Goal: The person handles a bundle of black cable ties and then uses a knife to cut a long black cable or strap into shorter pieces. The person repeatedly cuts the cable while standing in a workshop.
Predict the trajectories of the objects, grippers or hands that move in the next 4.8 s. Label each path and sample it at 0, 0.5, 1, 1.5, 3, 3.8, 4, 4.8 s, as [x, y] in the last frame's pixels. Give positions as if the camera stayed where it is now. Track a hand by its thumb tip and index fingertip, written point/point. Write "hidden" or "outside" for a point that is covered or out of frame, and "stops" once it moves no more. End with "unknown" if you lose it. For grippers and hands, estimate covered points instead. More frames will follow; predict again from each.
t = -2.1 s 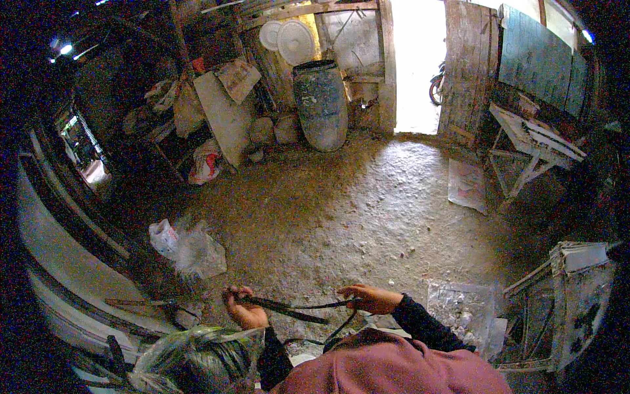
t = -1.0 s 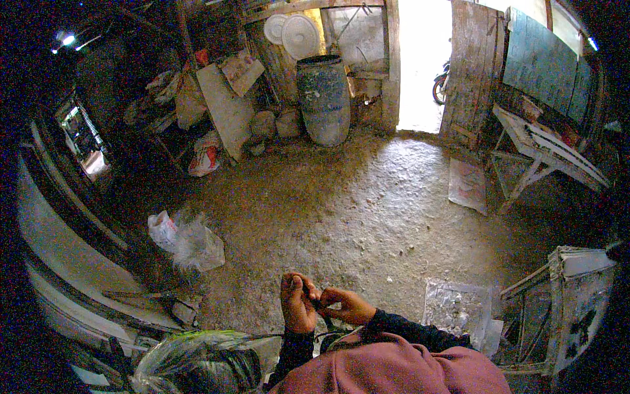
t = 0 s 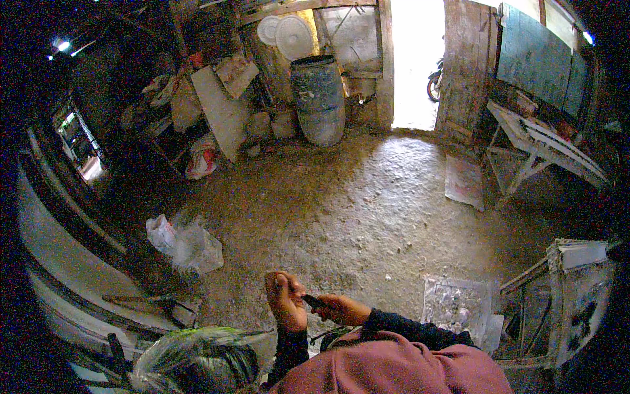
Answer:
bundle of black straps: [311, 300] [294, 299] [295, 300] [293, 298] [311, 283] [322, 304] [316, 308] [330, 305]
left hand: [279, 276]/[285, 278] [230, 286]/[228, 283] [214, 290]/[213, 288] [215, 297]/[215, 292] [312, 288]/[306, 274] [298, 285]/[296, 283] [262, 280]/[265, 278] [247, 274]/[248, 268]
right hand: [318, 311]/[312, 309] [337, 306]/[336, 310] [350, 306]/[348, 309] [348, 301]/[348, 308] [316, 284]/[306, 272] [323, 315]/[313, 308] [341, 324]/[335, 325] [378, 320]/[371, 327]

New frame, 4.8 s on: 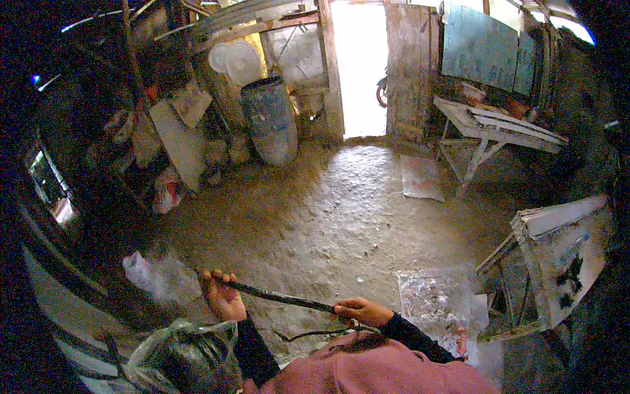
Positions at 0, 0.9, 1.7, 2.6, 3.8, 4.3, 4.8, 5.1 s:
bundle of black straps: [285, 299] [271, 303] [259, 300] [298, 279] [320, 287] stops
left hand: [208, 279]/[208, 274] [192, 284]/[194, 284] [185, 288]/[183, 285] [247, 277]/[223, 262] [316, 295]/[319, 294] [317, 294]/[321, 292] [320, 297]/[323, 295] [322, 292]/[329, 281]
right hand: [336, 310]/[331, 318] [324, 304]/[319, 302] [313, 293]/[311, 298] [318, 280]/[319, 284] [328, 286]/[324, 287] stops

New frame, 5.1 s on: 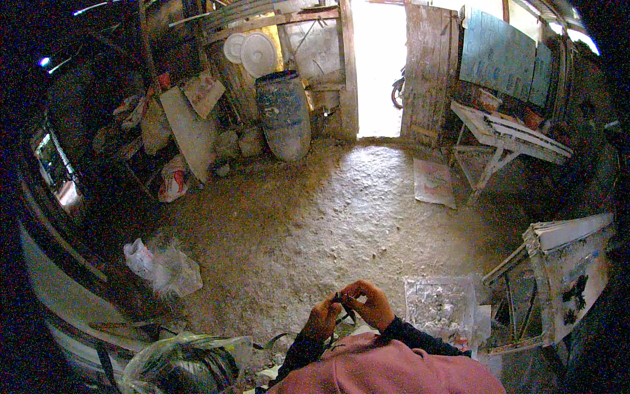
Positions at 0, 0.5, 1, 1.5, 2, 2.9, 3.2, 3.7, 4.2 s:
bundle of black straps: [339, 299] [336, 304] [322, 300] [300, 310] [278, 311] [279, 308] [281, 309] [291, 288] [338, 308]
left hand: [340, 302]/[347, 291] [346, 302]/[346, 289] [300, 291]/[320, 291] [253, 287]/[269, 288] [203, 292]/[207, 290] [208, 300]/[208, 298] [211, 300]/[213, 299] [237, 290]/[234, 288] [343, 307]/[344, 285]
right hand: [345, 299]/[345, 295] [341, 302]/[348, 297] [325, 314]/[330, 294] [315, 320]/[311, 319] [325, 322]/[329, 317] [332, 309]/[330, 306] [335, 313]/[333, 311] [338, 307]/[333, 304] [343, 302]/[340, 301]

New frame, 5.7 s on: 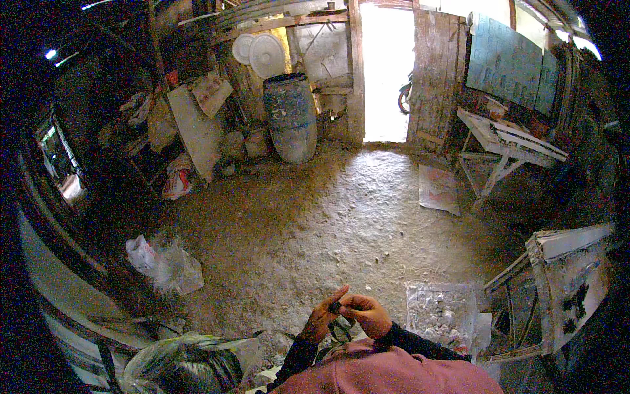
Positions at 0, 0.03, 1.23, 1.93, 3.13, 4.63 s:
bundle of black straps: [336, 309] [336, 305] [331, 314] [291, 317] [320, 276] [338, 301]
left hand: [341, 305]/[346, 289] [341, 305]/[346, 288] [298, 290]/[317, 301] [216, 287]/[228, 292] [302, 293]/[283, 266] [338, 301]/[344, 292]
right hand: [343, 307]/[339, 305] [343, 306]/[340, 304] [328, 325]/[323, 308] [326, 332]/[324, 326] [344, 301]/[340, 310] [352, 301]/[346, 305]

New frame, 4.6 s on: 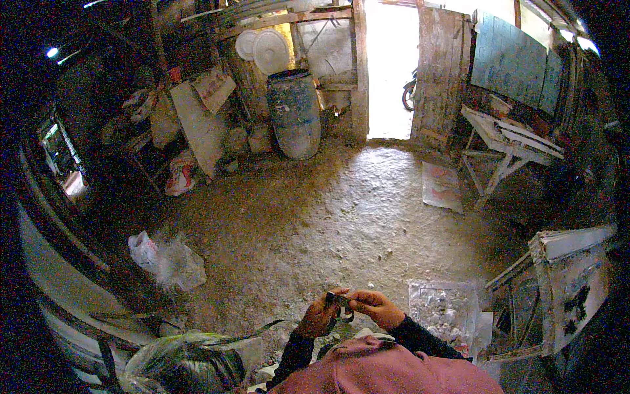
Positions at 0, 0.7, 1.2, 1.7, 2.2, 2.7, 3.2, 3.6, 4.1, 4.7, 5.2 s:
bundle of black straps: [339, 302] [342, 308] [322, 305] [310, 309] [296, 308] [296, 308] [316, 316] [300, 307] [299, 304] [344, 293] [349, 319]
left hand: [339, 302]/[345, 293] [353, 311]/[352, 304] [317, 293]/[329, 301] [268, 285]/[282, 298] [235, 284]/[246, 295] [232, 285]/[245, 295] [272, 289]/[289, 304] [247, 285]/[258, 296] [249, 286]/[256, 290] [279, 288]/[261, 281] [356, 318]/[352, 287]
right hand: [352, 303]/[347, 306] [349, 301]/[348, 294] [325, 330]/[325, 296] [327, 320]/[327, 312] [339, 314]/[342, 308] [345, 321]/[344, 303] [327, 327]/[323, 314] [345, 317]/[348, 309] [352, 314]/[341, 303] [373, 301]/[365, 297] [358, 317]/[352, 311]

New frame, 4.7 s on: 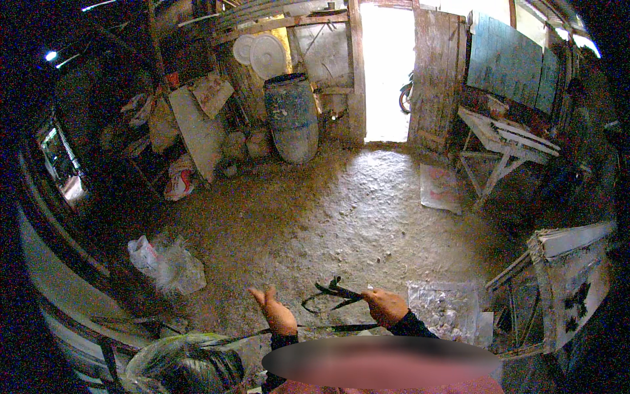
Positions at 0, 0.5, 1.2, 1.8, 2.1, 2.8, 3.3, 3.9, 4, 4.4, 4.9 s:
bundle of black straps: [343, 295] [348, 320] [340, 299] [338, 298] [335, 299] [337, 302] [343, 307] [343, 308] [342, 310] [318, 300] [313, 307]
left hand: [277, 291]/[260, 284] [355, 319]/[350, 289] [337, 302]/[342, 293] [327, 303]/[333, 293] [323, 300]/[328, 292] [328, 306]/[334, 296] [340, 321]/[347, 315] [345, 317]/[349, 309] [346, 317]/[351, 313] [328, 300]/[333, 306] [329, 310]/[325, 310]
right hand: [371, 302]/[364, 298] [357, 318]/[351, 312] [353, 295]/[349, 287] [356, 297]/[358, 288] [355, 294]/[357, 293] [353, 297]/[346, 301] [354, 298]/[349, 297] [353, 305]/[352, 303] [352, 308]/[351, 306] [341, 311]/[341, 295] [336, 326]/[335, 314]

